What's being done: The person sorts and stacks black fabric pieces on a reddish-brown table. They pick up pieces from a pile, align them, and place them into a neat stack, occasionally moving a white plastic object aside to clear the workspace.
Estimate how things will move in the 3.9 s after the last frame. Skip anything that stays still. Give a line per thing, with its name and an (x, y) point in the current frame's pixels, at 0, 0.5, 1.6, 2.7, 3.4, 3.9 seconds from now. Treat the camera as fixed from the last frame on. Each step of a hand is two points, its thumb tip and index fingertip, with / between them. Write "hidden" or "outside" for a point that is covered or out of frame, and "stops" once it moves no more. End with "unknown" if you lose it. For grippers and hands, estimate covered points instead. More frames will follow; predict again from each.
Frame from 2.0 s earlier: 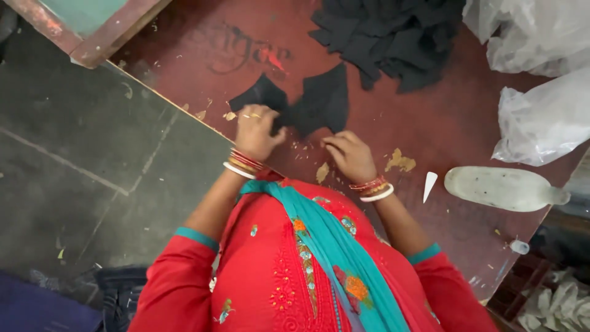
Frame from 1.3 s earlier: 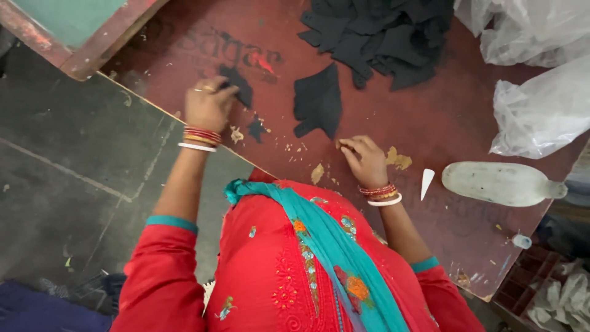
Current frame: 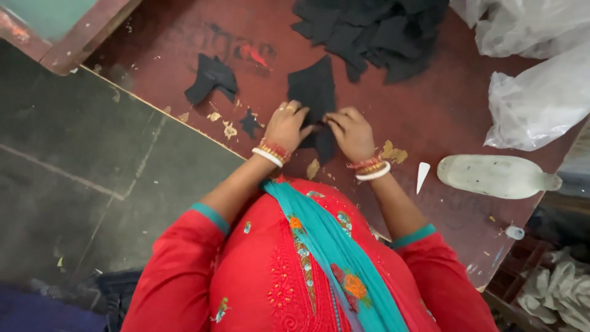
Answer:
small reddish-brown applicator: hidden hidden (350, 123) (354, 122) (362, 129) (368, 135)
left hand: (311, 128)/(307, 112) (308, 122)/(306, 108) (312, 133)/(307, 114) (312, 143)/(309, 123) (309, 127)/(302, 115) (310, 150)/(315, 136)
right hand: (329, 123)/(326, 118) (322, 127)/(321, 121) (354, 127)/(354, 119) (359, 126)/(360, 118) (328, 133)/(325, 127) (372, 139)/(373, 132)

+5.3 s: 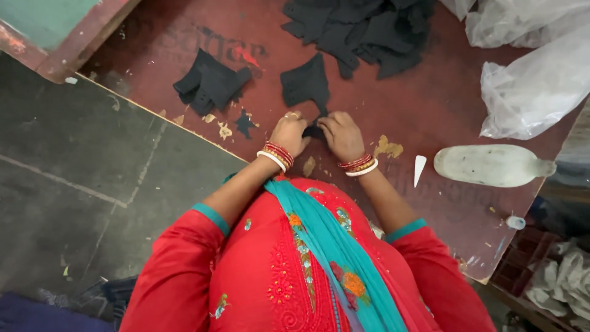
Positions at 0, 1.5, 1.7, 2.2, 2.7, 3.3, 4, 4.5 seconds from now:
black fabric piece: (314, 130) (261, 112) (261, 111) (252, 107) (252, 107) hidden hidden hidden
black fabric piece: hidden (319, 131) (319, 131) (313, 132) (293, 118) (253, 111) hidden hidden
black fabric piece: hidden hidden hidden hidden (308, 82) (323, 117) (277, 105) (254, 105)
left hand: (308, 139)/(307, 128) (249, 137)/(260, 127) (259, 126)/(257, 112) (308, 141)/(309, 126) (287, 133)/(280, 119) (310, 133)/(311, 118) (282, 123)/(273, 105) (312, 128)/(306, 120)
right hand: (323, 130)/(323, 125) (354, 138)/(354, 131) (352, 135)/(352, 127) (324, 130)/(321, 123) (345, 142)/(344, 136) (333, 131)/(332, 124) (346, 136)/(345, 129) (319, 116)/(317, 109)

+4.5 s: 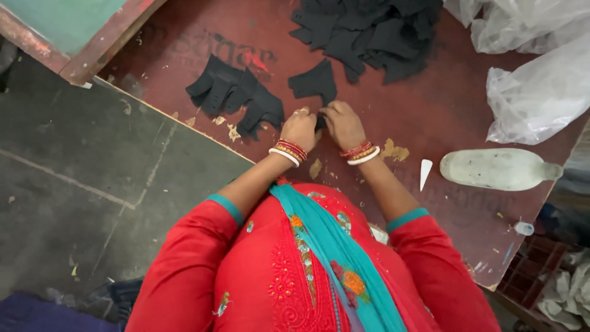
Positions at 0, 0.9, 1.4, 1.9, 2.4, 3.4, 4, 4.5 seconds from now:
black fabric piece: (320, 121) (263, 109) hidden hidden hidden hidden hidden hidden
black fabric piece: (314, 82) (333, 113) (334, 114) (331, 112) (324, 110) (336, 116) hidden hidden
left hand: (318, 132)/(312, 124) (323, 131)/(323, 117) (319, 134)/(320, 119) (325, 135)/(319, 123) (311, 127)/(308, 113) (316, 124)/(315, 116) (258, 123)/(249, 106) (259, 127)/(251, 119)
right hand: (325, 121)/(323, 114) (351, 123)/(350, 116) (338, 140)/(336, 133) (339, 120)/(338, 114) (350, 137)/(349, 130) (341, 123)/(345, 90) (271, 103)/(277, 74) (272, 114)/(271, 84)

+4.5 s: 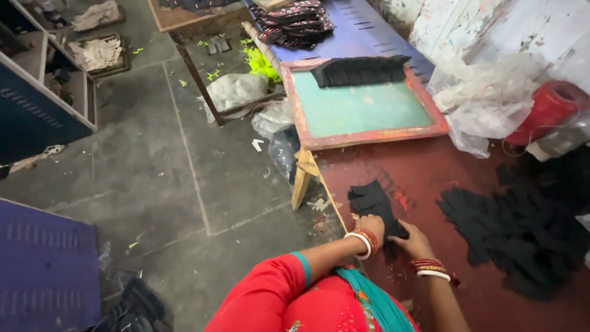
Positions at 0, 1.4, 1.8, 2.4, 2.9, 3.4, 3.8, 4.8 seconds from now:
stack of black fabric pieces: (380, 210) (399, 233) (401, 233) (378, 194) (385, 195) (388, 215) (390, 214) (395, 211)
left hand: (376, 237)/(374, 228) (381, 239)/(381, 231) (383, 240)/(392, 218) (376, 202)/(359, 193) (375, 211)/(371, 194) (376, 223)/(382, 198) (381, 224)/(383, 204) (400, 222)/(383, 203)
right hand: (390, 236)/(400, 216) (396, 240)/(403, 221) (396, 243)/(401, 225) (379, 207)/(389, 189) (380, 212)/(387, 186) (384, 229)/(398, 195) (386, 228)/(400, 203) (396, 232)/(394, 221)

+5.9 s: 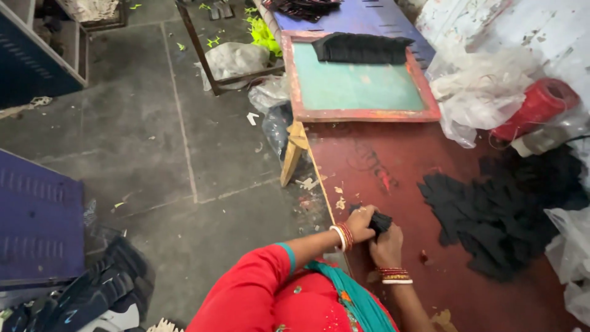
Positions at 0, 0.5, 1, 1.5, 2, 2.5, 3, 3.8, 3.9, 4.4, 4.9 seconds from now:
stack of black fabric pieces: (378, 221) (375, 228) (328, 88) (313, 40) (327, 39) (328, 41) (316, 37) hidden hidden hidden hidden
small reddish-brown applicator: (423, 256) (423, 256) (423, 256) (423, 256) (423, 256) (423, 256) (423, 256) (423, 256) (421, 243) (428, 280) outside
left hand: (373, 230)/(377, 210) (365, 232)/(374, 213) (284, 92)/(281, 79) (278, 47)/(277, 39) (325, 39)/(328, 23) (328, 38)/(328, 26) (316, 27)/(309, 10) (402, 194)/(422, 195) (420, 203)/(441, 204) (476, 208)/(507, 217) outside
right hand: (370, 232)/(375, 219) (373, 238)/(379, 225) (324, 95)/(332, 87) (307, 43)/(320, 39) (313, 49)/(322, 43) (330, 111)/(346, 105) (333, 143)/(348, 136) (440, 260)/(444, 253) (435, 246)/(442, 239) (436, 273)/(443, 271) outside

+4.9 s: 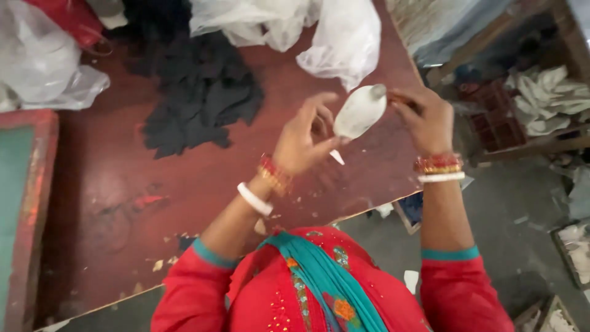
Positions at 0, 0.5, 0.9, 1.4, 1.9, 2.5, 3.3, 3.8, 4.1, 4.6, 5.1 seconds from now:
translucent white plastic bottle: (360, 112) (367, 110) (408, 106) (404, 97) (406, 104) (406, 104) (406, 104) (406, 104) (406, 104) hidden hidden
heap of black fabric pieces: (201, 100) (201, 100) (201, 100) (201, 100) (197, 103) (207, 128) (238, 158) stops
black fabric piece: hidden hidden hidden hidden hidden hidden (297, 185) (290, 178) (280, 190) (202, 252) (202, 252)
small reddish-brown applicator: (395, 96) (398, 93) (457, 145) (429, 80) (431, 85) (448, 118) hidden hidden hidden hidden hidden
left hand: (344, 145)/(332, 115) (388, 125)/(372, 90) (446, 124)/(469, 109) (417, 105)/(397, 80) (254, 80)/(226, 57) (267, 140)/(270, 117) (294, 195)/(283, 184) (295, 194)/(287, 186) (282, 210)/(268, 203) (154, 311)/(133, 315) (234, 208)/(229, 204)
right hand: (393, 103)/(393, 92) (406, 93)/(406, 88) (468, 144)/(467, 138) (435, 78)/(435, 75) (435, 84)/(434, 82) (453, 115)/(449, 110) (313, 180)/(308, 178) (313, 191)/(308, 189) (324, 170)/(322, 165) (325, 154)/(321, 151) (335, 168)/(331, 165)

